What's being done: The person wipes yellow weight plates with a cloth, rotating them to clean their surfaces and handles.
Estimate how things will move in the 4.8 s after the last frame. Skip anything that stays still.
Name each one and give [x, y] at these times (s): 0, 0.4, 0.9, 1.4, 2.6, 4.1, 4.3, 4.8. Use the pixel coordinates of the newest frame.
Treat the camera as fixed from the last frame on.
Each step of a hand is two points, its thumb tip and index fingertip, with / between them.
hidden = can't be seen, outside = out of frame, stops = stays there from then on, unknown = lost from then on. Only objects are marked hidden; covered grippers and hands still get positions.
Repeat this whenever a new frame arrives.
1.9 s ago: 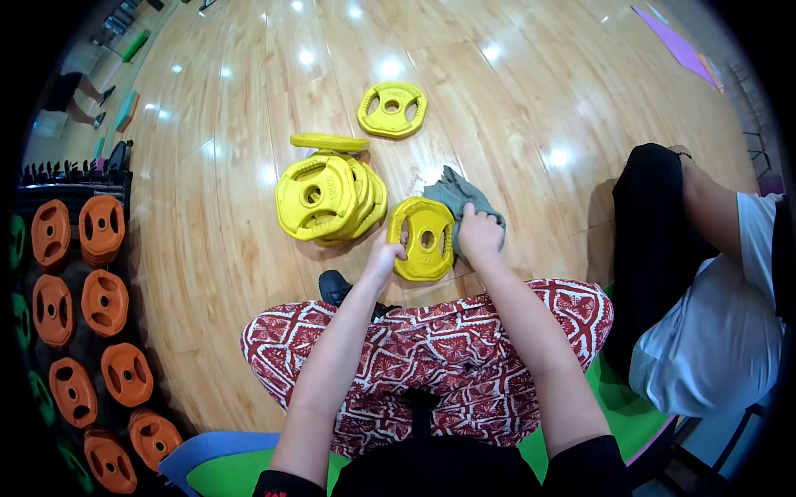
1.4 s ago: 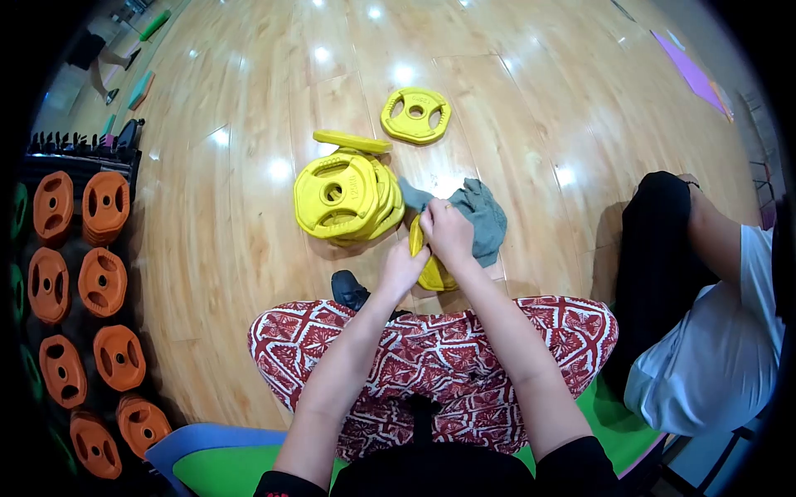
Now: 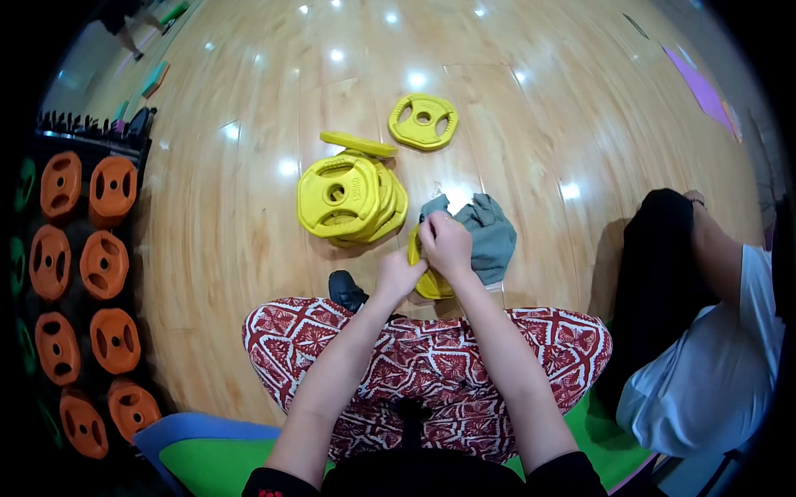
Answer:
yellow weight plate: [429, 262] [436, 259] [434, 262] [447, 256] [441, 241] [444, 252] [455, 244] [451, 248]
grey-green cloth: [483, 234] [485, 228] [484, 236] [487, 221] [486, 217] [477, 214] [478, 228] [478, 214]
left hand: [425, 259]/[420, 253] [423, 263]/[416, 262] [428, 261]/[422, 254] [443, 259]/[434, 252] [445, 252]/[437, 244] [453, 267]/[453, 253] stops
right hand: [430, 220]/[435, 224] [465, 226]/[471, 233] [440, 219]/[446, 224] [479, 201]/[481, 210] [452, 221]/[458, 222] [452, 229]/[461, 235] [479, 212]/[484, 221] [464, 218]/[472, 226]

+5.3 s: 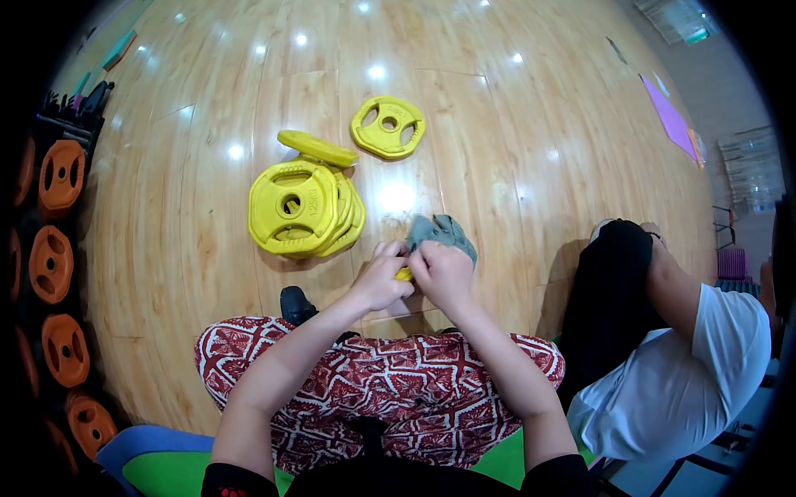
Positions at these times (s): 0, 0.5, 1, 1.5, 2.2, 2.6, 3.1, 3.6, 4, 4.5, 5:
yellow weight plate: [407, 272] [410, 273] [418, 267] [420, 263] [410, 267] [407, 254] [392, 251] [403, 260] [412, 271] stops
grey-green cloth: [442, 239] [442, 238] [439, 250] [437, 256] [425, 247] [434, 237] [439, 243] [439, 252] [430, 238] stops
left hand: [409, 289]/[409, 272] [412, 290]/[411, 271] [412, 294]/[412, 275] [411, 291]/[411, 275] [414, 286]/[413, 263] [411, 278]/[401, 241] [392, 264]/[387, 241] [405, 275]/[398, 243] [414, 283]/[410, 265] stops
right hand: [417, 248]/[426, 256] [423, 244]/[430, 252] [438, 236]/[444, 245] [449, 232]/[448, 243] [419, 245]/[423, 245] [400, 258]/[409, 257] [470, 214]/[472, 218] [461, 213]/[472, 222] [423, 246]/[431, 254] [434, 240]/[442, 249] [419, 250]/[427, 257]

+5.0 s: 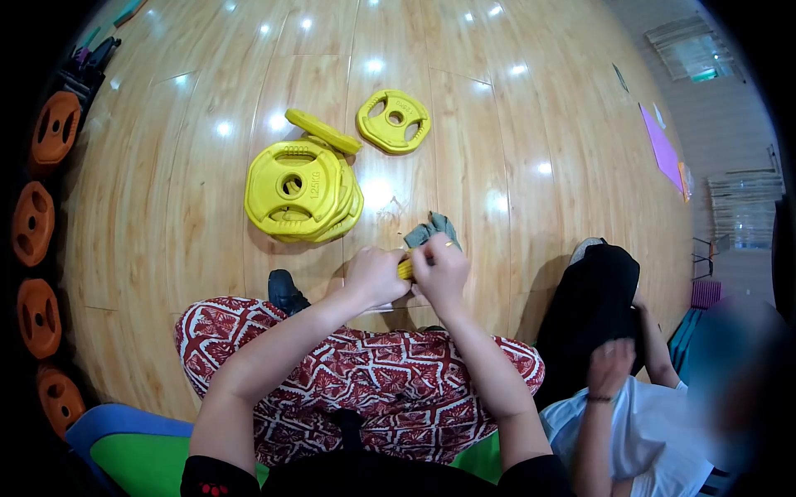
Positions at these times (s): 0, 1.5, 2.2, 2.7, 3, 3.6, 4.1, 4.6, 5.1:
yellow weight plate: [405, 267] [405, 266] [408, 263] [406, 267] [405, 264] [415, 263] [406, 272] [408, 266] [398, 249]
grey-green cloth: [432, 234] [437, 232] [432, 243] [435, 234] [434, 234] [433, 245] [437, 235] [434, 233] [441, 250]
left hand: [404, 280]/[402, 263] [395, 283]/[389, 270] [404, 281]/[397, 274] [407, 278]/[400, 270] [404, 277]/[398, 269] [407, 278]/[404, 271] [414, 283]/[408, 275] [410, 279]/[405, 272] [401, 259]/[393, 245]
right hand: [419, 245]/[426, 253] [418, 248]/[427, 253] [442, 231]/[448, 238] [428, 238]/[435, 245] [429, 238]/[434, 244] [448, 232]/[454, 240] [415, 248]/[424, 257] [428, 240]/[436, 250] [466, 216]/[469, 227]

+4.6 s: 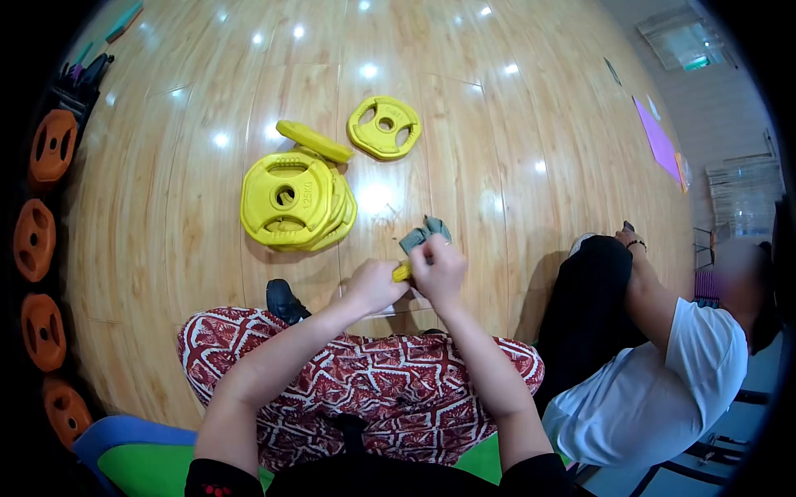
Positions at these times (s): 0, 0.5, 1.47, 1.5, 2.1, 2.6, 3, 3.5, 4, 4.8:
yellow weight plate: [402, 271] [392, 255] [369, 257] [370, 258] [375, 259] [378, 260] [377, 264] [378, 259] [379, 260] [402, 274]
grey-green cloth: [425, 237] [434, 253] [439, 255] [439, 255] [441, 255] [443, 260] [448, 261] [444, 262] [446, 261] [458, 249]
left hand: [404, 284]/[399, 276] [395, 264]/[386, 250] [360, 266]/[355, 263] [361, 267]/[355, 265] [363, 271]/[357, 264] [364, 276]/[359, 267] [365, 274]/[363, 264] [365, 269]/[359, 261] [363, 271]/[359, 264] [382, 288]/[371, 276]
right hand: [419, 244]/[428, 254] [458, 219]/[461, 229] [379, 247]/[383, 233] [381, 247]/[384, 232] [373, 244]/[379, 234] [371, 249]/[371, 244] [398, 233]/[401, 229] [387, 239]/[389, 235] [377, 247]/[381, 240] [499, 214]/[490, 219]

